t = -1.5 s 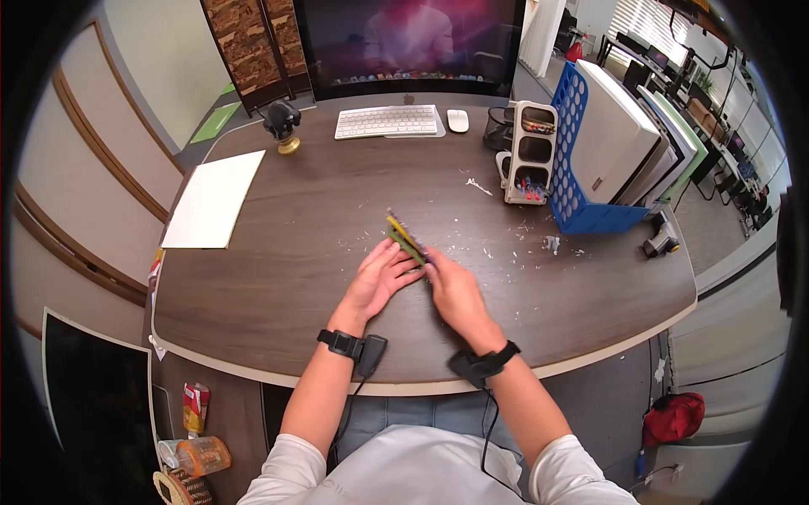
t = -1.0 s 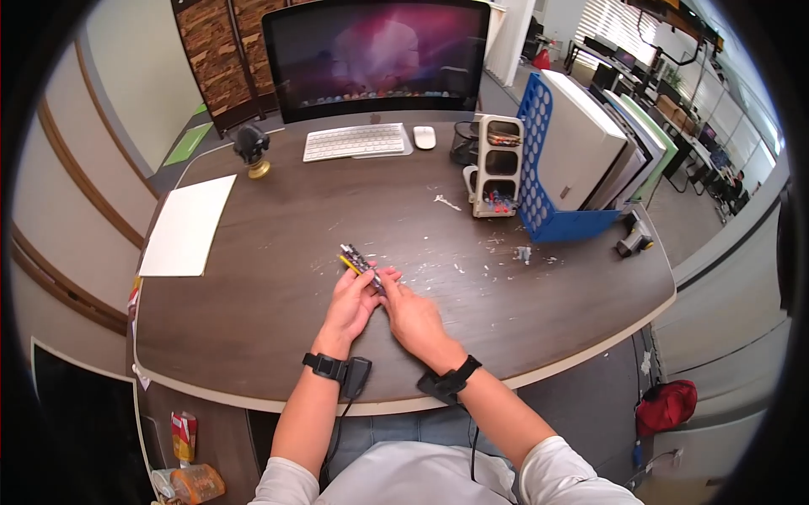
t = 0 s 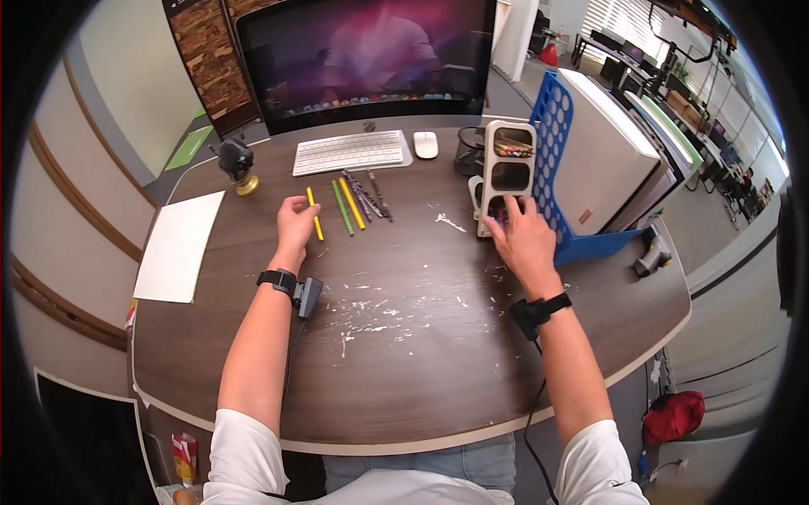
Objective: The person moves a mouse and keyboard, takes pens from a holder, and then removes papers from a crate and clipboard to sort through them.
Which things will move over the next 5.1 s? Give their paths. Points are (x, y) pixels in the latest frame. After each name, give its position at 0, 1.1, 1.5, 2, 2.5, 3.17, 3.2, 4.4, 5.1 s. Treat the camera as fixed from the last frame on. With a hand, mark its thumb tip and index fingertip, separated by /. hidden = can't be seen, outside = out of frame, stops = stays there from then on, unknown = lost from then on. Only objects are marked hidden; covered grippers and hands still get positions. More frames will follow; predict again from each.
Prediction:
bunch of yellow, green and black pencils and pens: (353, 203) (353, 203) (353, 203) (350, 203) (330, 200) (330, 202) (331, 201) (344, 201) (344, 201)
bunch of red and blue pens: (503, 216) (501, 211) (500, 209) (479, 243) (344, 208) (337, 214) stops
beige three-slot pen holder: (508, 177) (508, 177) (508, 177) (508, 177) (508, 177) (508, 177) (508, 177) (508, 177) (510, 194)
left hand: (315, 206)/(303, 198) (325, 222)/(327, 211) (323, 223)/(325, 213) (349, 236)/(342, 213) (343, 227)/(330, 202) (346, 240)/(347, 215) (344, 240)/(346, 214) (360, 238)/(347, 211) (360, 241)/(346, 213)
right hand: (490, 221)/(508, 200) (478, 216)/(494, 205) (498, 224)/(494, 211) (504, 268)/(499, 251) (353, 235)/(353, 209) (346, 257)/(357, 218) (344, 255)/(356, 217) (502, 149)/(503, 145) (512, 158)/(510, 147)

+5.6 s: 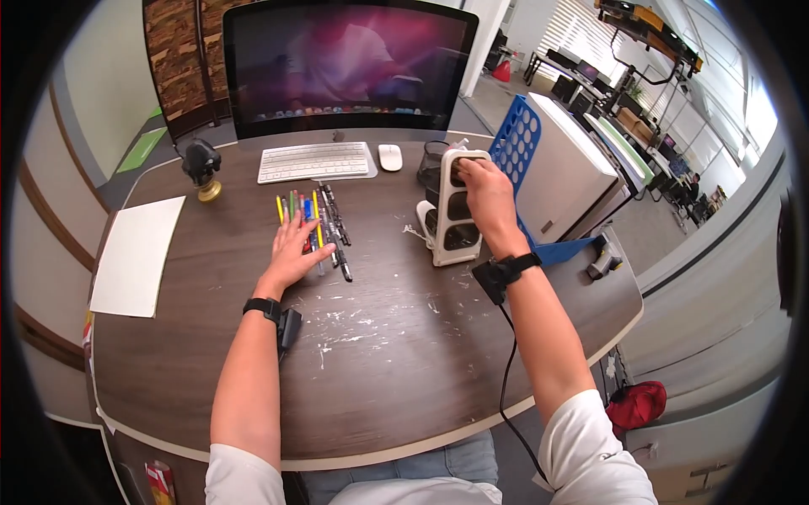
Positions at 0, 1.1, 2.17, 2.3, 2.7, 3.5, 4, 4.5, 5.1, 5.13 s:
bunch of plain wooden pencils: (464, 170) (382, 147) (311, 224) (313, 224) (299, 229) stops
white and pink markers: (456, 144) (456, 144) (456, 144) (456, 144) (456, 144) (448, 155) (446, 144) (317, 211) (313, 205) (315, 203)
beige three-slot pen holder: (456, 207) (378, 184) stops
left hand: (332, 250)/(315, 222) (334, 255)/(316, 222) (308, 236)/(302, 220) (308, 238)/(300, 223) (316, 248)/(303, 212) (317, 247)/(293, 209) (319, 247)/(299, 213) (303, 235)/(286, 213) (311, 238)/(302, 214) (311, 237)/(300, 212)
right hand: (465, 175)/(463, 164) (404, 152)/(405, 139) (332, 266)/(333, 235) (369, 254)/(374, 225) (411, 207)/(416, 192) (445, 161)/(449, 154) (456, 139)/(456, 132) (339, 209)/(337, 199) (312, 256)/(317, 222) (311, 254)/(316, 221)

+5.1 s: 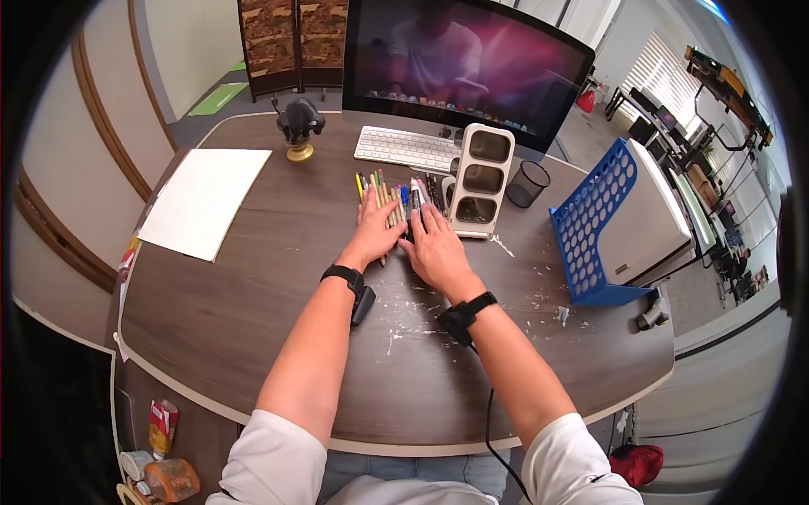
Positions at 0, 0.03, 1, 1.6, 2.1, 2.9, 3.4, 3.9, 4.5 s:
white box file: (648, 220) (648, 220) (648, 220) (650, 227) (741, 275) (503, 378) (497, 382) (512, 394) (421, 387)
left hand: (404, 225)/(398, 199) (403, 224)/(397, 196) (380, 204)/(367, 182) (350, 316)/(340, 286) (356, 321)/(348, 297) (466, 467)/(471, 402) (465, 465)/(472, 410) (454, 468)/(467, 413) (292, 416)/(218, 395)
right hand: (404, 243)/(416, 211) (403, 241)/(415, 209) (611, 310)/(630, 294) (636, 252)/(663, 249) (736, 322)/(756, 328) (515, 415)/(541, 372) (512, 420)/(546, 367) (519, 452)/(556, 384) (487, 436)/(480, 413)

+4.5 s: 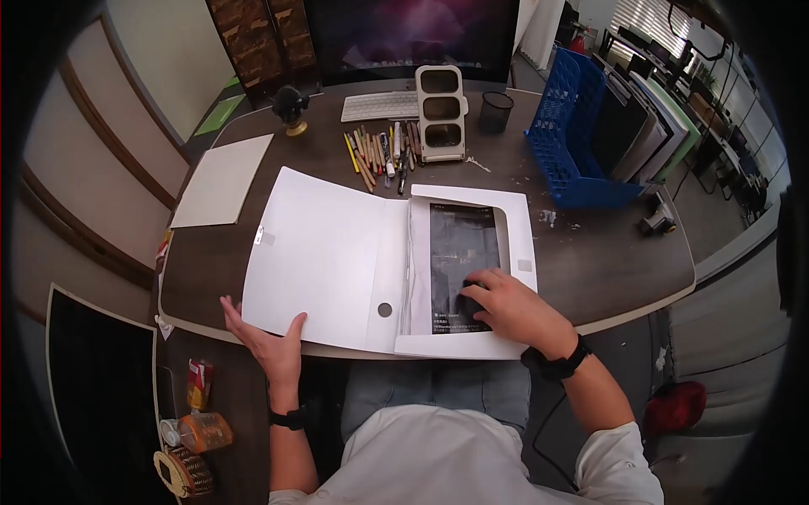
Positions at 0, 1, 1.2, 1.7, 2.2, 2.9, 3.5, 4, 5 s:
white box file: (398, 269) (412, 278) (424, 276) (451, 275) stops
paper stack topped with a dark screenshot print: (458, 265) (475, 264) (430, 274) (331, 282) (366, 244) (398, 278) (337, 272) (375, 269) (385, 262)
left hand: (296, 315)/(234, 296) (460, 266)/(465, 271) (403, 279)/(408, 276) (287, 307)/(300, 289) (250, 288)/(281, 275) (351, 311)/(354, 301) (278, 313)/(283, 296) (297, 314)/(287, 290) (291, 291)/(292, 283)
right hand: (476, 323)/(465, 300) (524, 291)/(533, 237) (535, 283)/(545, 234) (404, 302)/(413, 250) (431, 269)/(430, 245) (461, 275)/(464, 255) (393, 283)/(394, 263) (468, 259)/(471, 254) (462, 266)/(469, 252)

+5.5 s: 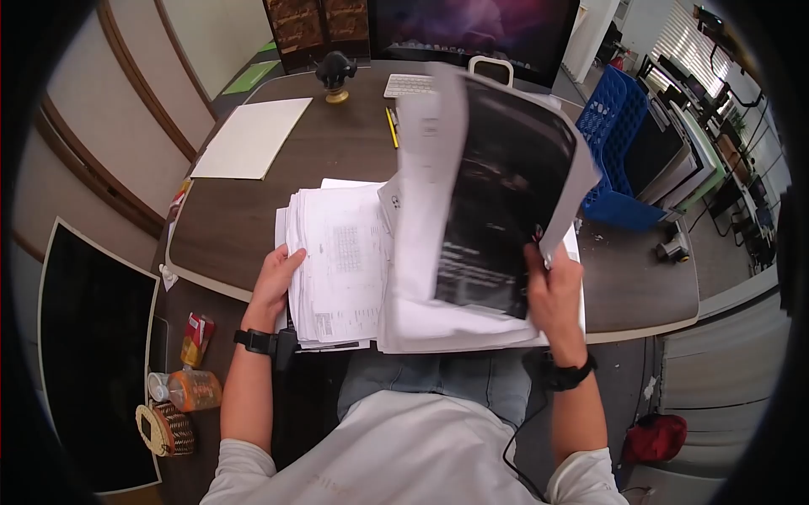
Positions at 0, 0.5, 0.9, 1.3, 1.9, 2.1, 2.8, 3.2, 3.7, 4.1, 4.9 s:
white box file: (573, 252) (573, 252) (573, 252) (506, 337) (449, 356) (399, 339) (282, 147) (287, 140) (293, 134) stops
paper stack topped with a dark screenshot print: (436, 240) (430, 257) (445, 246) (436, 256) (372, 278) (308, 267) (221, 158) (237, 145) stops
dark gray clipboard folder: (651, 151) (651, 151) (651, 151) (651, 151) (651, 151) (651, 151) (651, 151) (651, 151) (651, 151) (653, 150) (507, 267)
left hand: (304, 252)/(309, 246) (379, 272)/(359, 237) (363, 269)/(347, 233) (264, 296)/(250, 291) (318, 352)/(326, 333) (266, 346)/(269, 326) (199, 200)/(204, 194) (201, 189)/(217, 185) (302, 181)/(305, 185) (338, 187)/(341, 193) (340, 195)/(344, 199)
right hand: (529, 251)/(535, 245) (547, 269)/(553, 260) (568, 262)/(581, 243) (564, 277)/(583, 253) (515, 291)/(543, 242) (450, 263)/(474, 206) (381, 171)/(399, 140) (545, 259)/(545, 249) (660, 163)/(683, 164) (652, 166)/(662, 175) (562, 240)/(560, 237)

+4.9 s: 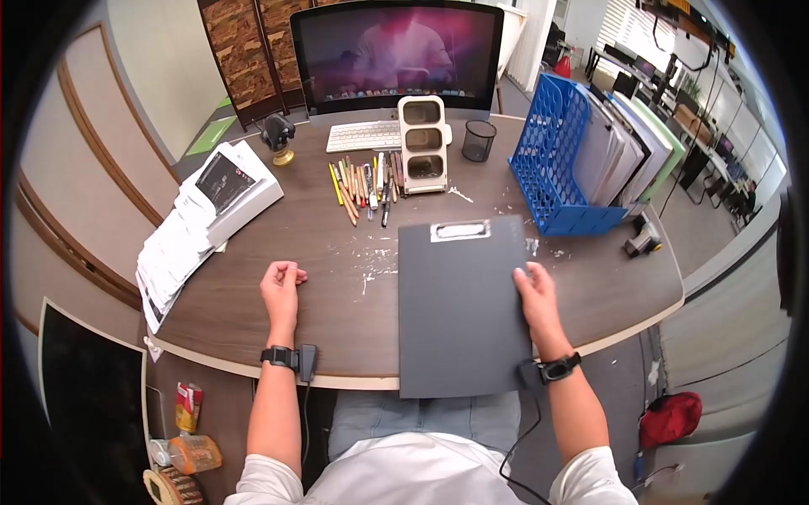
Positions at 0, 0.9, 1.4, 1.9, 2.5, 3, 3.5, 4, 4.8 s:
dark gray clipboard folder: (463, 306) (401, 316) (405, 316) (404, 309) (357, 393) stops
stack of white printed forms: hidden (462, 315) (461, 314) (466, 331) (516, 273) (359, 326) (366, 316) (384, 316) (388, 307)
left hand: (291, 262)/(295, 266) (218, 353)/(235, 292) (441, 258)/(443, 239) (434, 245)/(440, 242) (348, 257)/(378, 257) (310, 342)/(323, 332) (279, 338)/(274, 331) (284, 332)/(279, 335) (384, 343)/(381, 339)
right hand: (513, 270)/(512, 266) (437, 333)/(438, 291) (488, 336)/(516, 294) (497, 359)/(510, 333) (532, 328)/(536, 304) (406, 343)/(413, 330) (477, 315)/(477, 311) (488, 314)/(492, 312) (467, 315)/(478, 292)

